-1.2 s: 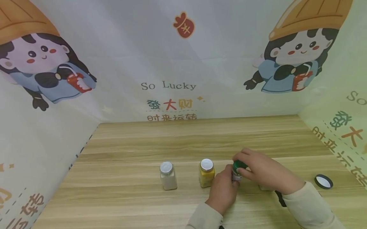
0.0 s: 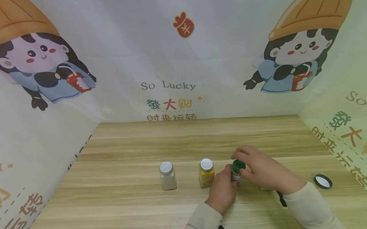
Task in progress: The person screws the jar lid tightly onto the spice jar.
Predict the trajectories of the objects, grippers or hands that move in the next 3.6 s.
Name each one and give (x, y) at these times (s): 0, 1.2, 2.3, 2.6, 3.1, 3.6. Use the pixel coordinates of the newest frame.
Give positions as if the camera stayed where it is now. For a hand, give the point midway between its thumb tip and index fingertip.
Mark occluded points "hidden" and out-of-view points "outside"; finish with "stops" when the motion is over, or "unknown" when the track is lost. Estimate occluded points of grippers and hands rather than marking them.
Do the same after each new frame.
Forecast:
left hand: (229, 170) (229, 171) (228, 174) (228, 173) (207, 157) (204, 163)

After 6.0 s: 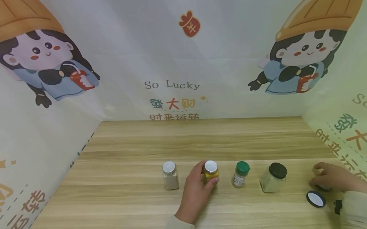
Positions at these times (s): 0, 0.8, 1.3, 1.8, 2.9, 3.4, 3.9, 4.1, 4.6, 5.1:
black jar lid with white liner: hidden hidden (310, 161) (281, 153) (218, 164) (217, 160) (212, 161) (211, 163) (211, 166) (210, 167)

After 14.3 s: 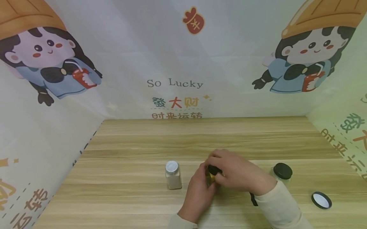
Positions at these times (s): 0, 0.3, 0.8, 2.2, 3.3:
left hand: (208, 166) (209, 166) (209, 167) (202, 167) (172, 166)

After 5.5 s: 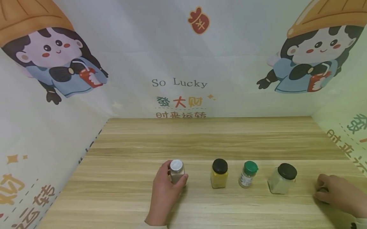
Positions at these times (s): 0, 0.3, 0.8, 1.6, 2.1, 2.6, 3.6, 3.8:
black jar lid with white liner: hidden (320, 188) (321, 181) (251, 157) (209, 163) (190, 163) (183, 162) (182, 162)

